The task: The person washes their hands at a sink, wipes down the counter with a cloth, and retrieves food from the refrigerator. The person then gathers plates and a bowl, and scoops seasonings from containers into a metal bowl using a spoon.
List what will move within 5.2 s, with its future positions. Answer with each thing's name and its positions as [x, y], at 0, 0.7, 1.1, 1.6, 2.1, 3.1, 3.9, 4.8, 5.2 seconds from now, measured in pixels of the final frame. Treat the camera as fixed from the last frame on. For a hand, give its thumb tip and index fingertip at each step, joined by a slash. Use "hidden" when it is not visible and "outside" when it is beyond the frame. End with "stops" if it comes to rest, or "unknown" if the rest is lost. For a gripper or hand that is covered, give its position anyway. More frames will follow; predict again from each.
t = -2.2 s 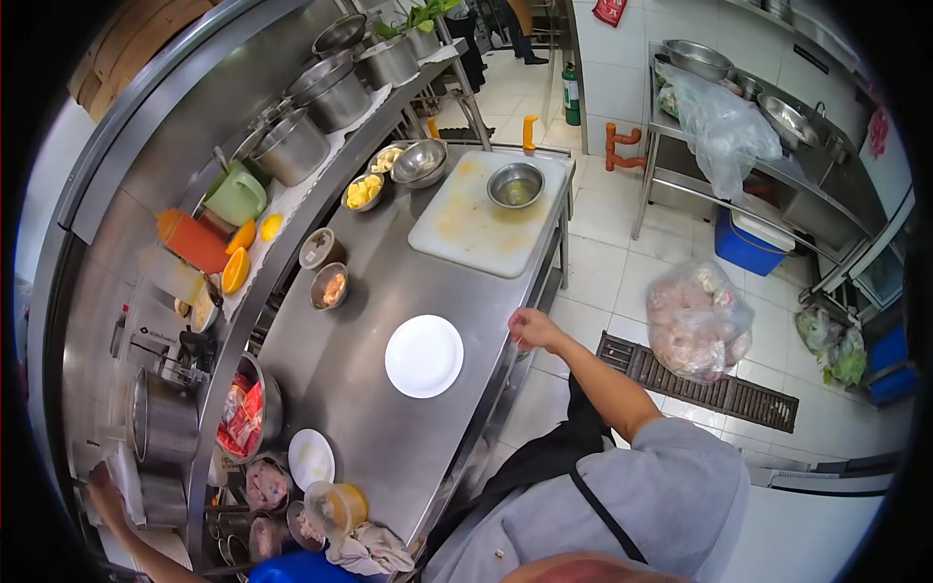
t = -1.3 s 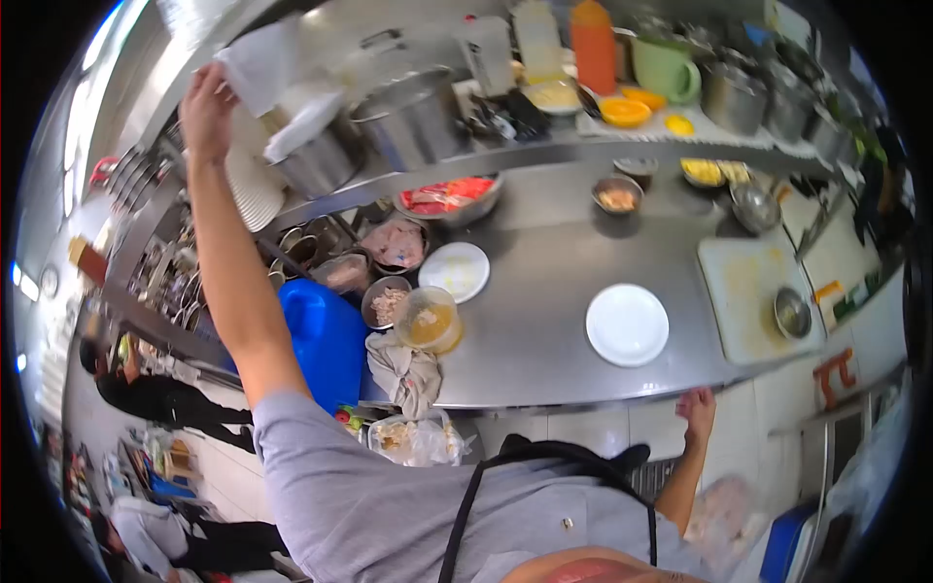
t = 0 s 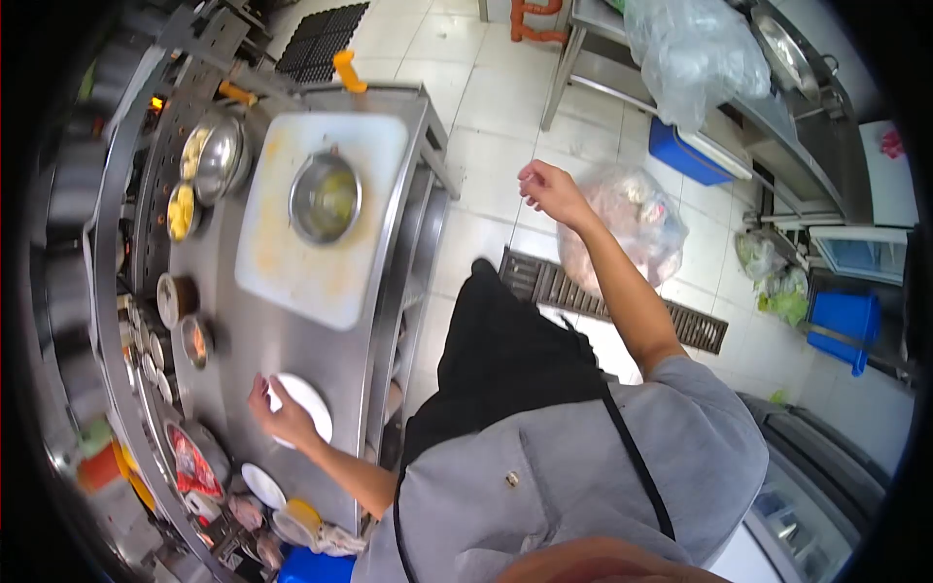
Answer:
left hand: [272, 374]/[261, 372] outside outside outside outside outside outside unknown
right hand: [528, 180]/[525, 177] outside outside outside outside outside unknown

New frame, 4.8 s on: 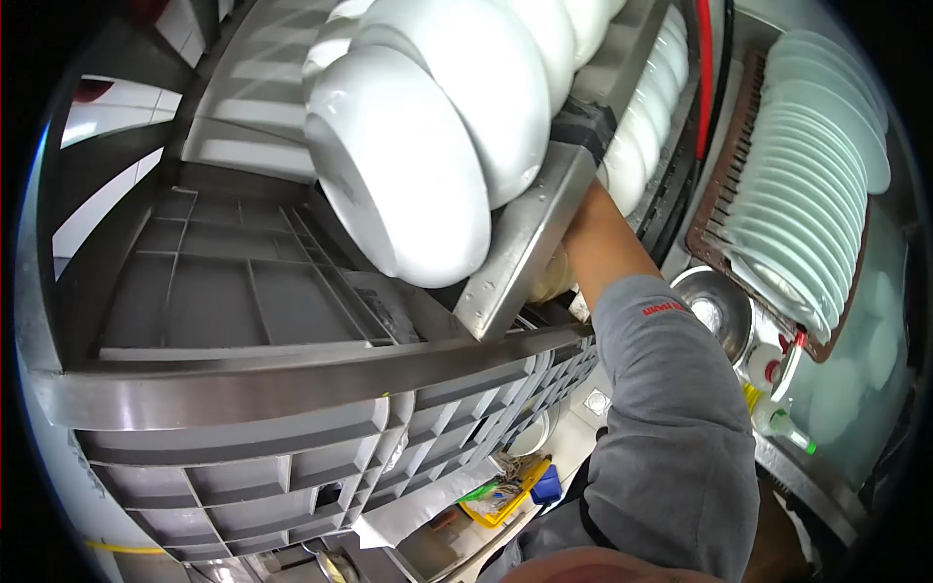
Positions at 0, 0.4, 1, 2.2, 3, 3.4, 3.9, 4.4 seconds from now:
right hand: [501, 134]/[504, 115] [500, 146]/[503, 128] [479, 185]/[476, 160] outside outside outside outside outside

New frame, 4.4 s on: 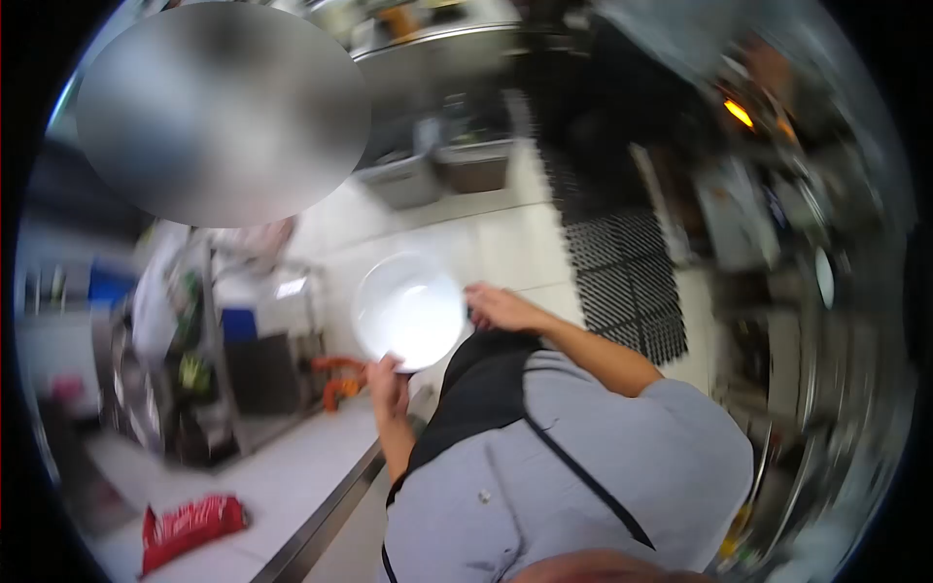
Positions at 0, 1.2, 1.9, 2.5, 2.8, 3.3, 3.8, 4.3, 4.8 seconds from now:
white ceramic bowl: [408, 312] outside outside outside outside outside outside outside outside
left hand: [397, 357]/[391, 330] [188, 158]/[194, 163] outside outside outside outside outside outside outside
right hand: [469, 292]/[464, 291] outside outside outside outside outside outside [277, 17]/[281, 13] [275, 20]/[279, 18]

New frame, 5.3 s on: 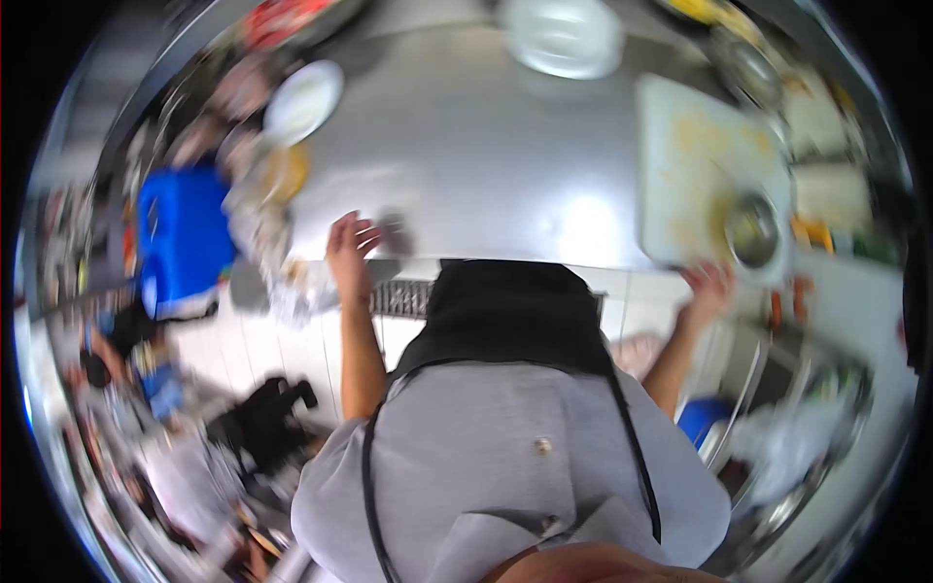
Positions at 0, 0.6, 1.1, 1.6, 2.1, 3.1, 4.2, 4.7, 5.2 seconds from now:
small metal bowl with yellowish liquid: [752, 230] [738, 217] [344, 282] [202, 350] [154, 333] [125, 197] [150, 119] [140, 136] [131, 179]
left hand: [354, 213]/[357, 207] [322, 304]/[324, 297] [284, 394]/[286, 387] [196, 375]/[204, 367] [156, 340]/[159, 342] [126, 199]/[124, 200] [149, 111]/[148, 111] [143, 123]/[142, 122] [137, 164]/[137, 163]
right hand: [713, 264]/[720, 257] [731, 243]/[725, 237] [365, 298]/[371, 287] [208, 340]/[207, 333] [162, 323]/[161, 319] [108, 193]/[110, 185] [107, 172]/[110, 168] [86, 189]/[87, 185] [82, 200]/[84, 202]

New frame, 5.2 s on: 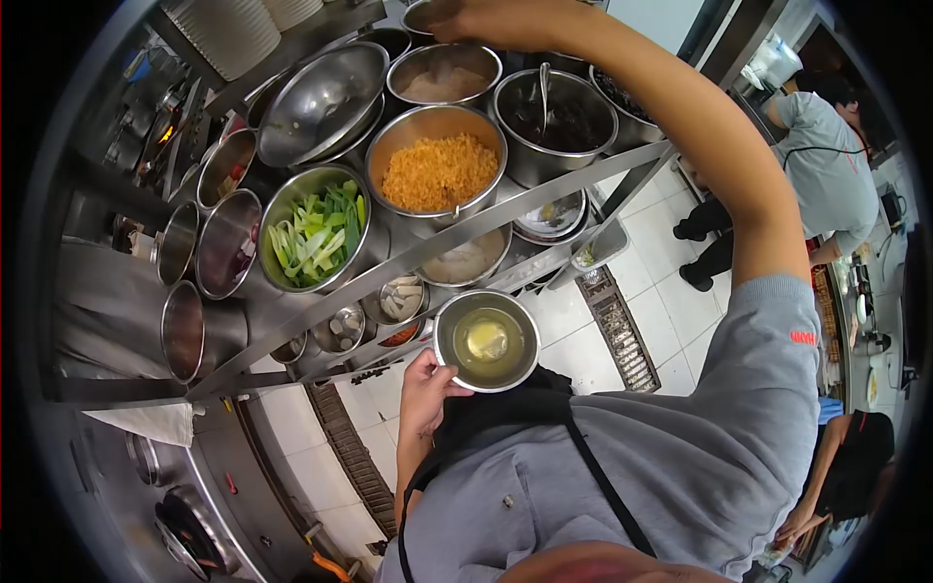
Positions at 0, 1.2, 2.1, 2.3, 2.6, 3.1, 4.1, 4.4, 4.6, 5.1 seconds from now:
small metal bowl with yellowish liquid: [485, 341] [522, 306] [571, 302] [560, 306] [536, 313] [529, 305] [576, 306] [569, 302] [558, 312] [534, 306]
metal spoon: hidden [469, 59] [632, 174] [471, 51] [433, 84] [448, 69] [584, 285] [540, 213] [510, 169] [442, 84]
left hand: [454, 362]/[451, 362] [476, 318]/[479, 310] [523, 305]/[524, 301] [514, 312]/[514, 307] [491, 323]/[492, 317] [484, 311]/[482, 308] [523, 298]/[526, 295] [518, 301]/[519, 294] [509, 311]/[507, 306] [486, 310]/[489, 304]
right hand: [460, 40]/[462, 34] [544, 39]/[523, 43] [703, 201]/[691, 175] [548, 41]/[531, 33] [464, 80]/[469, 77] [509, 50]/[495, 55] [652, 286]/[646, 274] [672, 123]/[649, 96] [510, 45]/[502, 34] [464, 58]/[475, 62]

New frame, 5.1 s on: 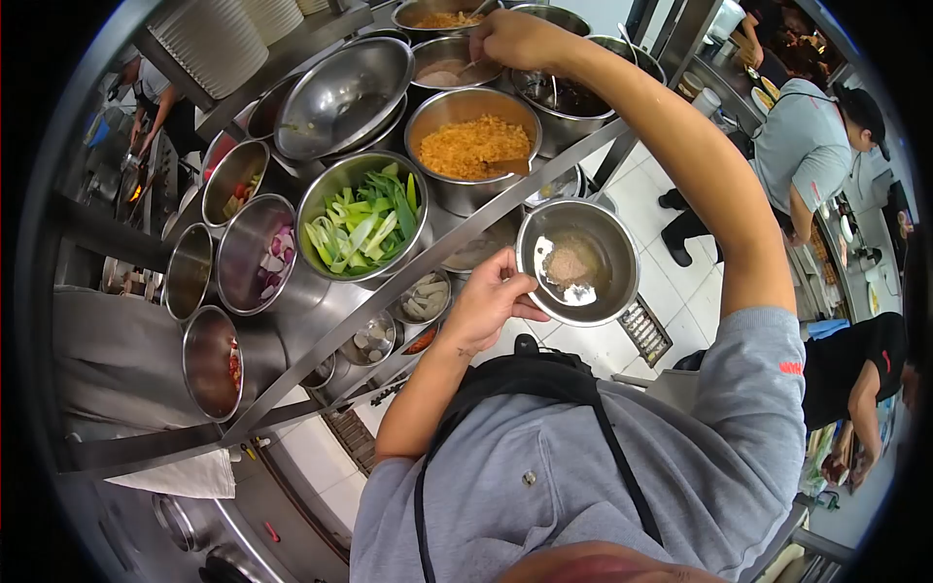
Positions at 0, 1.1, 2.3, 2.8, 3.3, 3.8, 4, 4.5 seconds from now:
small metal bowl with yellowish liquid: [577, 262] [605, 254] [592, 294] [660, 231] [637, 117] [545, 37] [504, 25] [423, 39]
metal spoon: [452, 73] [604, 97] hidden hidden hidden hidden hidden hidden
left hand: [534, 275]/[535, 270] [558, 261]/[561, 253] [556, 299]/[557, 296] [641, 232]/[641, 229] [627, 124]/[625, 122] [546, 45]/[541, 46] [509, 33]/[506, 33] [432, 42]/[429, 44]
right hand: [472, 47]/[478, 51] [678, 95]/[664, 97] [722, 144]/[719, 125] [755, 203]/[753, 210] [698, 252]/[696, 255] [678, 170]/[675, 170] [648, 109]/[647, 111] [577, 48]/[575, 48]

